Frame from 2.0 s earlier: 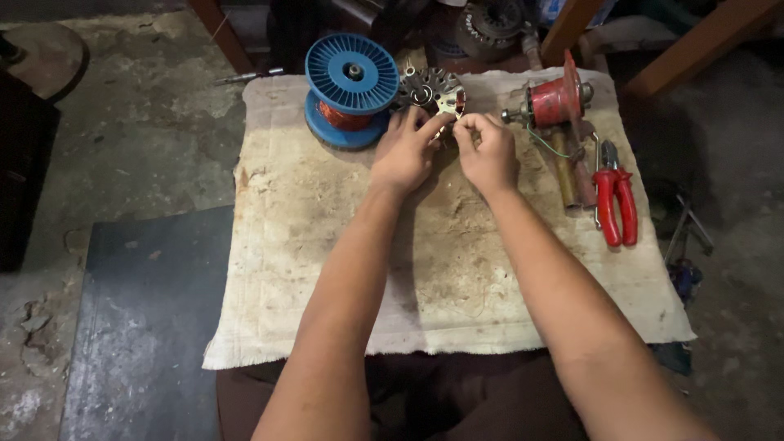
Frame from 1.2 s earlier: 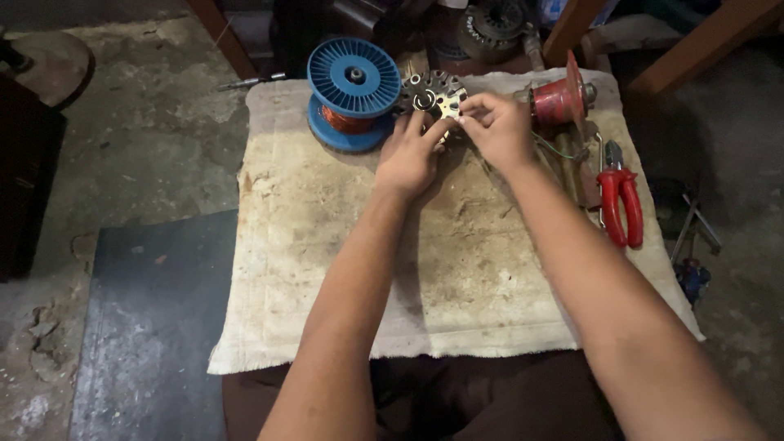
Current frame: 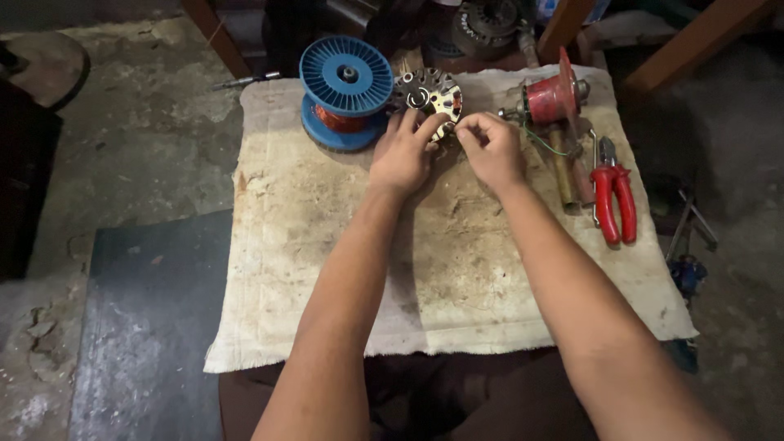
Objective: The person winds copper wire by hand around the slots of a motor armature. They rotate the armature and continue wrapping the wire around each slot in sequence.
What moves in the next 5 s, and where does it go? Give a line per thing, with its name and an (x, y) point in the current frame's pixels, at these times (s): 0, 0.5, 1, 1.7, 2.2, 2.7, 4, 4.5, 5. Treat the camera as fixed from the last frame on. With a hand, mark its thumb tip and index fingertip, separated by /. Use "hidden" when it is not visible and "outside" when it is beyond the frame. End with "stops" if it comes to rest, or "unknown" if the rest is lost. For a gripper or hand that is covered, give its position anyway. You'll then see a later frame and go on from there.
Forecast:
thin copper wire strand: (456, 124) (475, 120) (453, 122) (445, 135) (454, 130) (457, 128) (445, 128) (443, 131) (441, 139)
left hand: (430, 151)/(446, 117) (427, 147)/(444, 116) (427, 148)/(437, 115) (418, 152)/(435, 128) (434, 164)/(439, 140) (439, 163)/(446, 131) (428, 147)/(436, 113) (432, 145)/(437, 112) (423, 150)/(442, 117)
right hand: (463, 132)/(462, 131) (498, 125)/(502, 105) (460, 129)/(461, 130) (455, 142)/(450, 136) (454, 132)/(459, 133) (460, 129)/(462, 123) (449, 141)/(446, 138) (453, 142)/(444, 132) (449, 145)/(445, 138)

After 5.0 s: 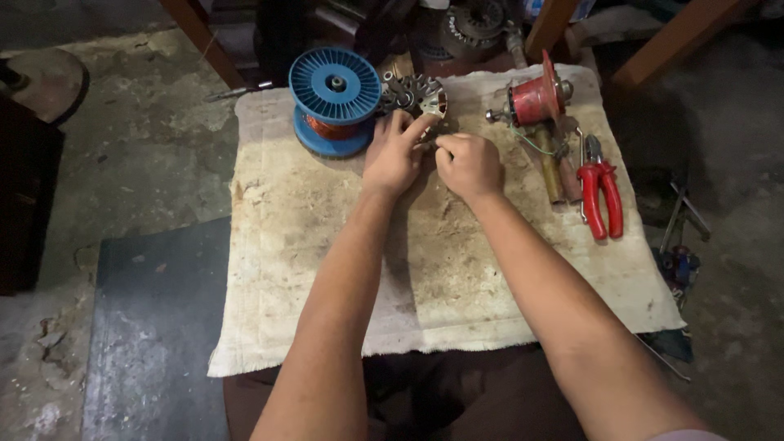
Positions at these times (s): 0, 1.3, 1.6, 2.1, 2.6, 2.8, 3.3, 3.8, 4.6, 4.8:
slotted metal motor armature: (413, 108) (417, 107) (420, 117) (425, 136) stops
thin copper wire strand: (435, 140) (443, 111) (448, 101) (447, 114) (453, 113) (461, 111) (462, 93) (445, 71) (447, 91) (443, 100)
left hand: (418, 151)/(436, 117) (427, 121)/(435, 96) (422, 93)/(426, 85) (429, 124)/(425, 98) stops
right hand: (444, 145)/(439, 138) (446, 124)/(446, 110) (457, 113)/(453, 101) (463, 124)/(450, 116) (469, 119)/(460, 113) (467, 112)/(467, 108) (466, 81)/(464, 83) (444, 55)/(443, 61) (448, 89)/(451, 84) (440, 104)/(447, 91)

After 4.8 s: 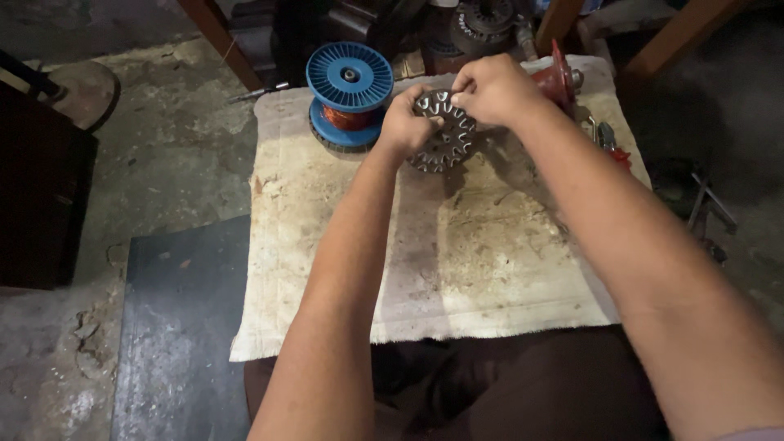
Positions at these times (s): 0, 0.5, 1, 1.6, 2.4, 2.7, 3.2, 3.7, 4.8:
thin copper wire strand: (454, 97) (461, 84) (467, 83) (502, 77) (472, 99) (460, 87) (460, 79) (451, 82) (445, 83)
left hand: (442, 123)/(438, 99) (444, 122)/(439, 99) (444, 121)/(437, 97) (443, 120)/(439, 96) (443, 122)/(439, 98) (442, 124)/(437, 100) (438, 125)/(433, 92) (430, 113)/(431, 71) (437, 98)/(441, 86)
right hand: (451, 101)/(458, 88) (462, 76)/(462, 72) (475, 78)/(466, 69) (540, 55)/(529, 53) (483, 84)/(475, 96) (480, 86)/(460, 80) (470, 72)/(458, 72) (460, 77)/(455, 82) (460, 78)/(447, 77)

